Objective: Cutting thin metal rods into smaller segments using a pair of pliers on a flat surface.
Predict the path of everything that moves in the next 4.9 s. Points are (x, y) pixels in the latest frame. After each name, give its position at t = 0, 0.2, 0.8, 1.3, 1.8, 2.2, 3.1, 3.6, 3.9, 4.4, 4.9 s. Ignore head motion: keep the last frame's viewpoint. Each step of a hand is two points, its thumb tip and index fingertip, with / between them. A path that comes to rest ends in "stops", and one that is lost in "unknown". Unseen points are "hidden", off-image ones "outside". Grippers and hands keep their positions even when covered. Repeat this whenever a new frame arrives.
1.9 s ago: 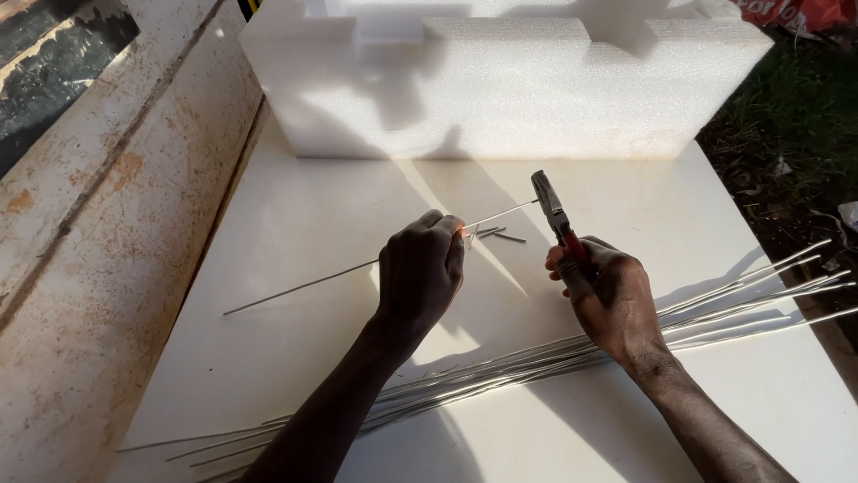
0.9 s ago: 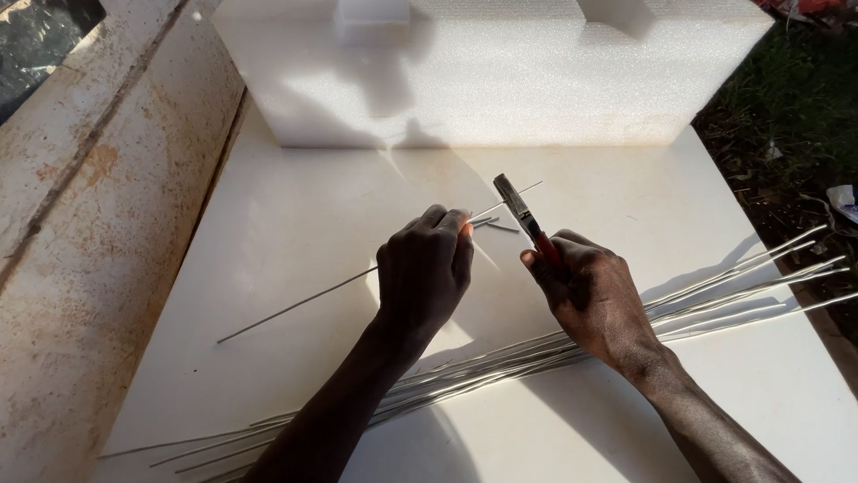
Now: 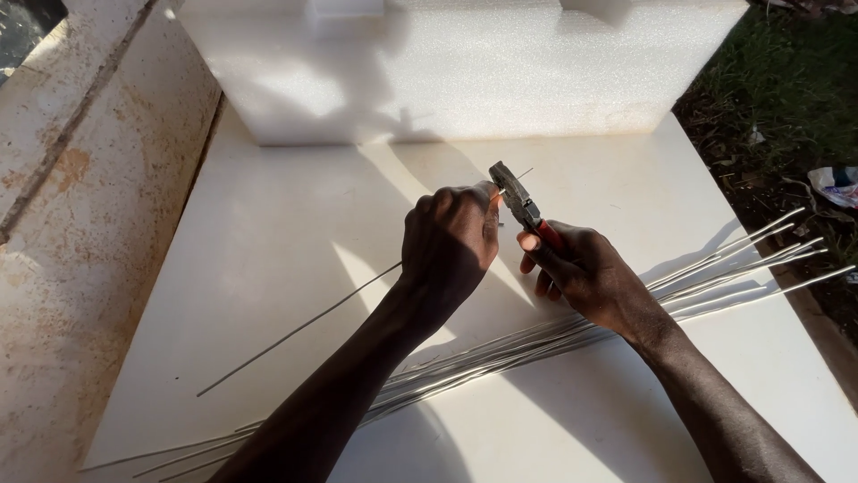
red-handled pliers: (531, 216) (530, 217) (542, 214) (549, 211) (540, 206) (521, 207) (526, 215) (524, 228) (504, 238) (501, 232) (544, 201)
long thin metal rod: (365, 286) (371, 284) (386, 285) (392, 287) (387, 281) (371, 279) (355, 269) (328, 274) (314, 263) (329, 258) (346, 247)
left hand: (488, 201)/(489, 209) (490, 203)/(492, 204) (501, 201)/(506, 199) (503, 197)/(506, 205) (493, 192)/(496, 204) (478, 195)/(480, 196) (470, 184)/(466, 200) (463, 204)/(463, 202) (448, 184)/(445, 182) (438, 189)/(444, 183) (437, 185)/(444, 178)
right hand: (524, 239)/(526, 274) (517, 241)/(521, 265) (530, 229)/(543, 267) (535, 226)/(552, 261) (532, 229)/(551, 256) (531, 237)/(551, 248) (532, 241)/(540, 275) (527, 255)/(545, 268) (508, 255)/(511, 291) (522, 247)/(508, 285) (555, 219)/(537, 250)

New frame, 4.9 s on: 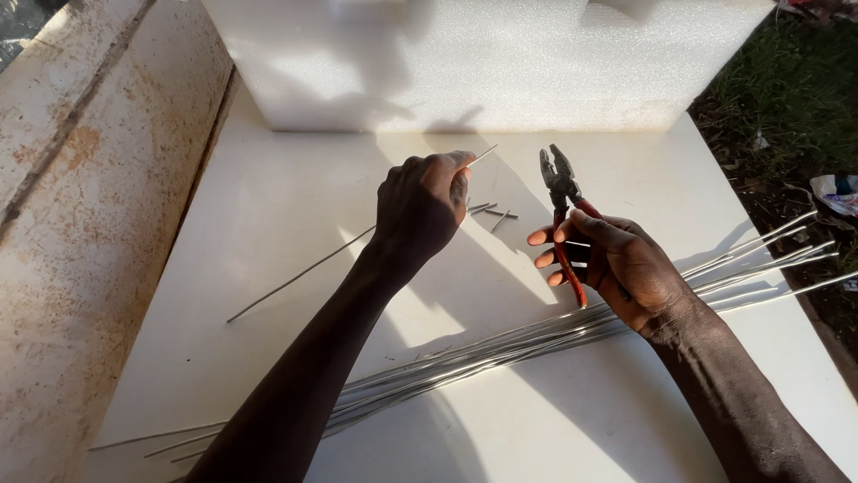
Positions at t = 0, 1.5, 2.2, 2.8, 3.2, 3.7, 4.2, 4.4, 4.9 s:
red-handled pliers: (564, 195) (576, 191) (569, 192) (533, 205) (535, 205) (542, 204) stops
long thin metal rod: (362, 235) (362, 256) (333, 267) (364, 239) (373, 263) (379, 263) stops
left hand: (457, 174)/(463, 168) (473, 191)/(483, 207) (451, 187)/(452, 211) (478, 170)/(485, 189) (498, 185)/(494, 214) (503, 183)/(506, 208) stops
right hand: (576, 213)/(556, 243) (586, 203)/(565, 231) (577, 209)/(561, 238) (528, 241)/(524, 260) (530, 232)/(519, 249) (535, 233)/(541, 251) (541, 236)/(555, 248) (540, 239)/(555, 257) (542, 237)/(556, 250)

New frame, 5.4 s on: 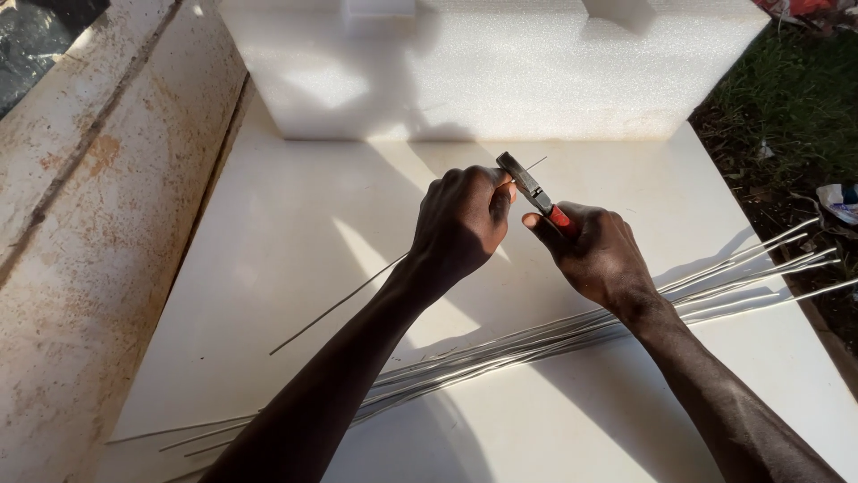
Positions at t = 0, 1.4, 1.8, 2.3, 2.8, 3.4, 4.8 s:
red-handled pliers: (540, 201) (536, 207) (533, 209) (527, 212) (506, 226) (551, 207) (539, 205)
long thin metal rod: (399, 259) (378, 269) (375, 253) (350, 244) (361, 238) (375, 235) (362, 255)
left hand: (502, 183)/(498, 207) (481, 189)/(477, 217) (476, 183)/(473, 207) (462, 180)/(461, 185) (458, 179)/(457, 194) (465, 186)/(453, 209) (469, 179)/(459, 210)
right hand: (534, 219)/(551, 248) (540, 230)/(560, 265) (536, 232)/(557, 263) (534, 223)/(547, 264) (521, 235)/(520, 277) (557, 213)/(544, 248) (536, 231)/(534, 255)

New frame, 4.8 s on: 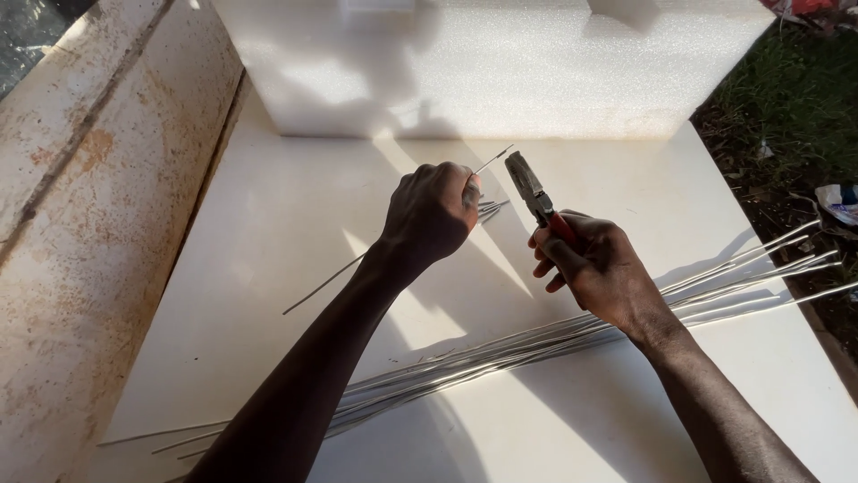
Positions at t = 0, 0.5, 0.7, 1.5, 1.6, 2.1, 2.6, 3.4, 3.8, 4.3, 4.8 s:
red-handled pliers: (540, 207) (530, 213) (530, 215) (539, 207) (538, 212) (537, 205) (539, 206) (539, 198) (533, 207) (526, 210) (505, 238)
long thin metal rod: (361, 256) (372, 262) (375, 265) (373, 274) (375, 279) (373, 274) (370, 274) (357, 280) (363, 257) (350, 279) (360, 236)
left hand: (469, 180)/(458, 211) (493, 191)/(490, 226) (499, 194)/(493, 228) (504, 192)/(505, 220) (505, 195)/(505, 222) (500, 193)/(497, 221) (503, 189)/(497, 223) (486, 176)/(479, 210) (481, 176)/(476, 209) (474, 184)/(471, 212) (455, 178)/(442, 202)
right hand: (537, 233)/(534, 257) (531, 240)/(535, 267) (527, 242)/(528, 265) (527, 224)/(549, 229) (525, 230)/(546, 245) (530, 224)/(542, 253) (526, 228)/(536, 252) (529, 216)/(530, 242) (534, 230)/(549, 266) (523, 237)/(540, 258) (506, 258)/(522, 290)

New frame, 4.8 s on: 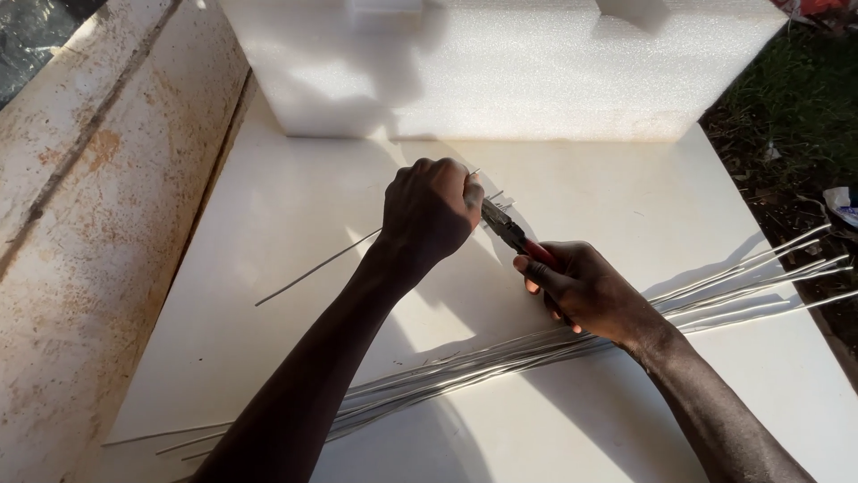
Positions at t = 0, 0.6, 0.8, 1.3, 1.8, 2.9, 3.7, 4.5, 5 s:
red-handled pliers: (516, 237) (515, 221) (534, 213) (543, 198) (531, 209) (551, 213) (543, 206) stops
long thin metal rod: (370, 235) (362, 240) (358, 241) (350, 290) (351, 307) (358, 313) (512, 185) (501, 181) (359, 275)
left hand: (466, 177)/(452, 202) (459, 166)/(453, 193) (454, 171)/(445, 192) (488, 178)/(480, 212) (495, 192)/(488, 218) (515, 197)/(511, 227) (512, 190)/(497, 220) (498, 189)/(489, 213) (487, 175)/(480, 208)
right hand: (516, 258)/(532, 290) (529, 229)/(539, 274) (553, 221)/(554, 265) (533, 226)/(525, 235) (529, 239)/(531, 255) (541, 227)/(561, 259) (532, 232)/(550, 258) (537, 234)/(540, 250) (544, 232)/(552, 262)

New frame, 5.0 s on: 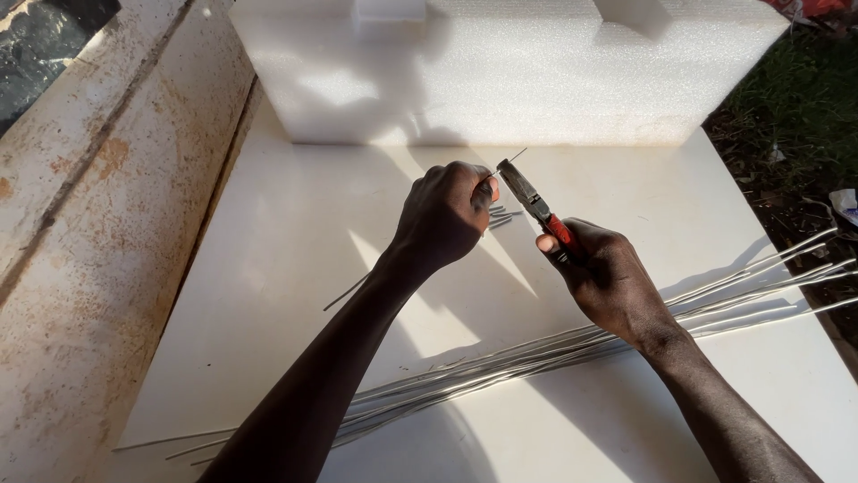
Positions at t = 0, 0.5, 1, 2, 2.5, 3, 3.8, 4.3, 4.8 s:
red-handled pliers: (539, 209) (534, 214) (517, 226) (513, 222) (545, 205) (552, 199) (563, 189) (532, 213) (530, 211)
long thin metal rod: (361, 280) (355, 276) (366, 239) (340, 272) (366, 241) (373, 236) (359, 258) (371, 277) (373, 279)
short metal rod segment: hidden hidden (497, 184) (505, 234) (509, 261) (507, 238) stops
left hand: (487, 181)/(480, 213) (472, 188)/(469, 217) (460, 185)/(449, 207) (449, 173)/(445, 199) (462, 187)/(447, 206) (467, 199)/(455, 227) (466, 192)/(461, 220) (490, 186)/(489, 216) (498, 194)/(495, 223)
right hand: (544, 237)/(553, 267) (538, 244)/(553, 261) (522, 253)/(524, 277) (535, 235)/(522, 274) (566, 221)/(541, 246) (564, 217)/(547, 241) (564, 220)/(552, 232) (541, 242)/(529, 253) (529, 241)/(529, 253)

